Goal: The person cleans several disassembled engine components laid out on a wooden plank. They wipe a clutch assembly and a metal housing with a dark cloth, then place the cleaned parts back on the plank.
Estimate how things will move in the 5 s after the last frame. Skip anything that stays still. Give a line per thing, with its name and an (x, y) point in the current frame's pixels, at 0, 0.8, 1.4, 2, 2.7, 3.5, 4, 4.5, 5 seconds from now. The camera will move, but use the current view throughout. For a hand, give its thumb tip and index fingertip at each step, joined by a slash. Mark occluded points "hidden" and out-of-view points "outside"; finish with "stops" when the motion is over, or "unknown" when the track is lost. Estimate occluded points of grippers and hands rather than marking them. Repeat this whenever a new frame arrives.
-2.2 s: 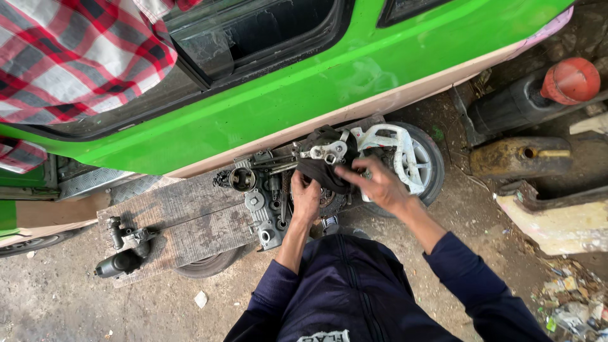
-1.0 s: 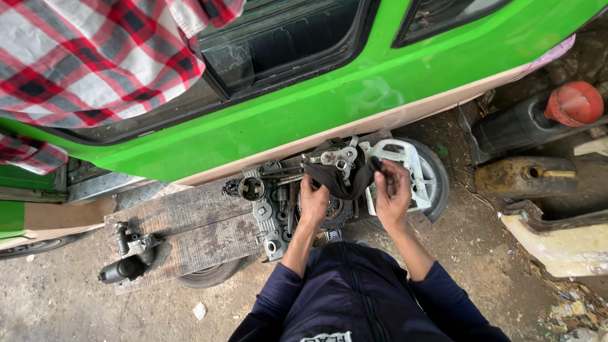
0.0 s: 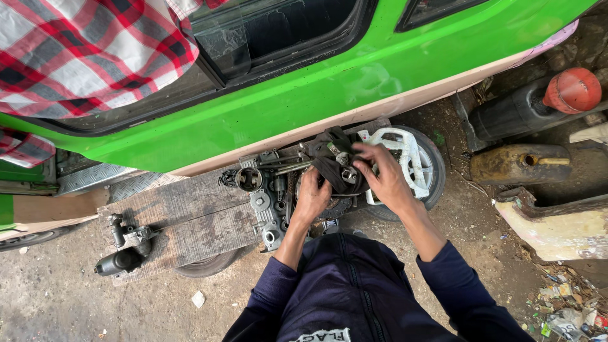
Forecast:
dark cloth: (328, 167) (324, 164) (324, 168) (321, 166) (319, 167) (319, 171) (314, 169) (321, 167) (323, 166)
silver metal housing with lever: (343, 161) (337, 158) (334, 154) (334, 157) (332, 157) (331, 156) (327, 153) (332, 151) (341, 153)
left hand: (330, 178)/(333, 163) (325, 173)/(328, 160) (318, 165)/(319, 165) (324, 168)/(321, 167) (321, 171)/(319, 165) (323, 169)/(320, 166) (320, 170)/(316, 167) (325, 169)/(323, 162) (325, 169)/(324, 166)
right hand: (354, 166)/(352, 154) (347, 157)/(350, 150) (361, 178)/(357, 170) (346, 179)/(347, 167) (341, 182)/(344, 168) (343, 160)/(349, 150) (333, 178)/(335, 165) (350, 166)/(353, 159) (354, 162)/(357, 149)

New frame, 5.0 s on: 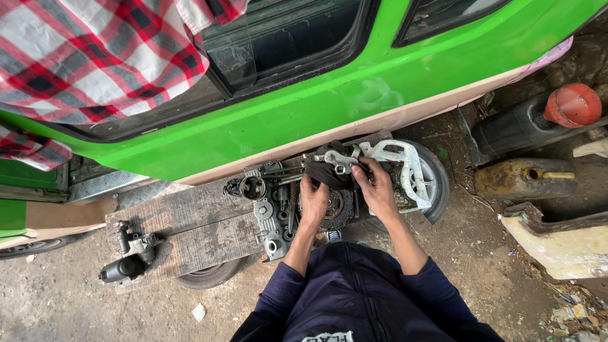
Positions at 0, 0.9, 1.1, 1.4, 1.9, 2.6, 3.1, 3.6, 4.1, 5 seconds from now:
dark cloth: (324, 173) (328, 169) (328, 171) (328, 172) (329, 170) (331, 172) (337, 176) (332, 174) (322, 171) (332, 168)
silver metal housing with lever: (341, 161) (347, 177) (347, 179) (349, 175) (349, 176) (350, 176) (347, 163) (342, 159) (334, 155) (342, 154)
left hand: (326, 176)/(325, 173) (330, 178)/(330, 174) (328, 181)/(333, 180) (330, 192)/(333, 181) (337, 183)/(335, 172) (337, 190)/(336, 180) (338, 180)/(337, 178) (336, 177)/(332, 172) (330, 177)/(327, 171) (336, 177)/(335, 168)
right hand: (353, 167)/(356, 156) (354, 181)/(357, 178) (356, 180)/(358, 180) (361, 177)/(361, 176) (357, 176)/(359, 173) (358, 177)/(356, 170) (377, 171)/(376, 159) (357, 169)/(365, 155) (345, 186)/(342, 175) (357, 171)/(357, 163)

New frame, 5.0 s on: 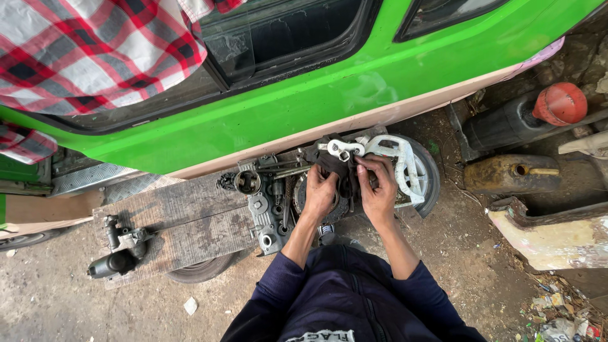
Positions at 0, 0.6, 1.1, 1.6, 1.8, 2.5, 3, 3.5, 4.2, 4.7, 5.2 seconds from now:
dark cloth: (333, 163) (324, 157) (329, 161) (326, 156) (322, 155) (332, 164) (330, 161) (326, 160) (322, 161) (326, 162) (352, 162)
silver metal housing with lever: (343, 149) (341, 149) (344, 144) (349, 145) (342, 141) (345, 146) (343, 143) (337, 141) (330, 141) (329, 143) (328, 159)
left hand: (336, 172)/(335, 164) (326, 160)/(330, 167) (339, 172)/(339, 165) (335, 167)/(337, 168) (330, 160)/(330, 159) (339, 173)/(337, 160) (331, 164)/(326, 154) (331, 164)/(327, 155) (328, 161)/(325, 155) (319, 162)/(320, 156) (320, 173)/(321, 163)
right hand: (359, 167)/(359, 159) (352, 170)/(352, 164) (358, 161)/(358, 156) (353, 173)/(350, 162) (350, 180)/(345, 169) (356, 177)/(355, 168) (361, 178)/(359, 171) (350, 172)/(352, 166) (356, 161)/(358, 157) (348, 173)/(353, 168) (388, 152)/(391, 149)

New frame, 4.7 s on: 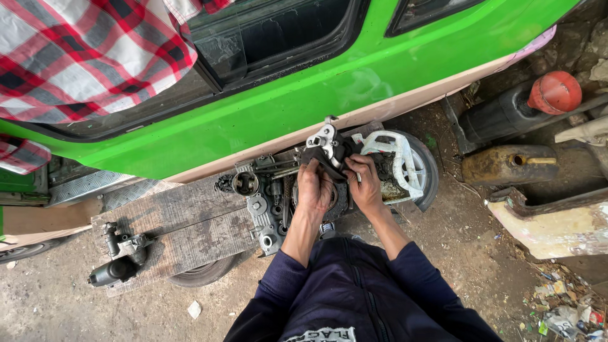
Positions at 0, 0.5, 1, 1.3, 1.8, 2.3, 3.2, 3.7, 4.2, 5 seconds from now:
dark cloth: (323, 159) (349, 158) (323, 171) (325, 176) (338, 174) (331, 177) (337, 179) (334, 182) (326, 174) (327, 161)
silver metal housing with lever: (325, 140) (325, 156) (331, 163) (334, 169) (331, 161) (329, 170) (334, 170) (331, 168) (329, 168) (343, 164)
left hand: (316, 159)/(317, 154) (317, 170)/(317, 160) (322, 178)/(325, 172) (321, 182)/(324, 178) (317, 174)/(320, 173) (321, 176)/(322, 169) (328, 179)/(329, 180) (322, 183)/(321, 175) (319, 175)/(320, 175) (326, 164)/(325, 160)
right hand: (346, 169)/(350, 164) (384, 146)/(387, 143) (346, 151)/(350, 145) (351, 145)/(352, 149) (355, 176)/(348, 172) (346, 178)/(347, 173) (352, 176)/(349, 166) (361, 174)/(354, 170) (345, 165)/(343, 170) (339, 178)/(339, 176)

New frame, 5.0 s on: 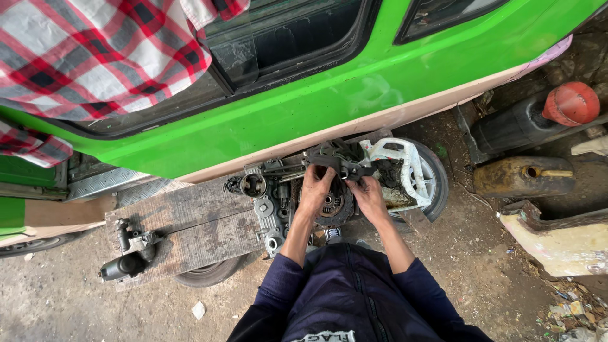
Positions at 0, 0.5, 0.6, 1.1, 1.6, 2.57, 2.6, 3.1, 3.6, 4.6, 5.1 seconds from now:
silver metal housing with lever: (350, 168) (351, 162) (348, 164) (349, 167) (347, 171) (359, 161) (358, 160) (356, 155) (333, 130) (351, 153) (359, 156)
left hand: (333, 167)/(332, 163) (332, 165)/(335, 163) (331, 161)/(334, 161) (325, 159)/(326, 158) (319, 154)/(326, 155) (347, 173)/(347, 169) (346, 172)/(347, 168) (348, 167)/(346, 163) (326, 147)/(321, 137) (331, 150)/(331, 162) (339, 166)/(340, 164)
right hand: (346, 182)/(346, 179) (363, 169)/(363, 173) (360, 171)/(359, 173) (361, 172)/(358, 172) (357, 176)/(355, 179) (374, 168)/(372, 169) (372, 168)/(370, 170) (368, 160)/(365, 169) (363, 171)/(364, 156) (358, 171)/(356, 174) (369, 165)/(368, 177)

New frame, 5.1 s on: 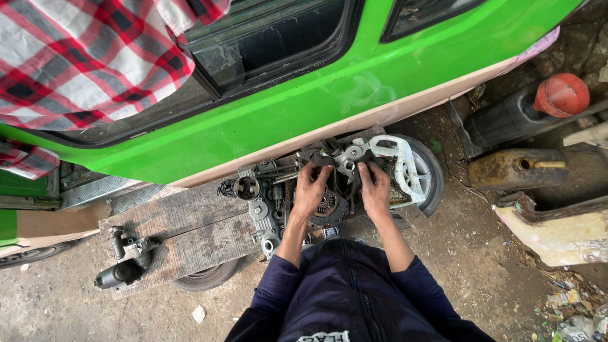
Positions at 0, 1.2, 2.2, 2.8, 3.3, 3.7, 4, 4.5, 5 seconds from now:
dark cloth: (334, 167) (334, 178) (357, 170) (339, 184) (331, 177) (327, 177) (324, 178) (314, 168) (317, 174)
silver metal housing with lever: (350, 157) (340, 160) (341, 176) (338, 176) (344, 172) (338, 174) (326, 166) (330, 166) (337, 165)
left hand: (329, 167)/(331, 165) (322, 166)/(328, 166) (324, 177)/(328, 172) (318, 177)/(322, 175) (326, 174)/(329, 180) (320, 171)/(323, 176) (307, 170)/(309, 173) (310, 164)/(315, 165) (318, 176)/(320, 176)
right hand: (360, 165)/(359, 177) (354, 180)/(351, 180) (392, 169)/(377, 162) (359, 176)/(356, 170) (358, 174)/(362, 168) (351, 177)/(354, 174) (353, 169)/(354, 169) (338, 169)/(341, 161) (353, 168)/(350, 164)

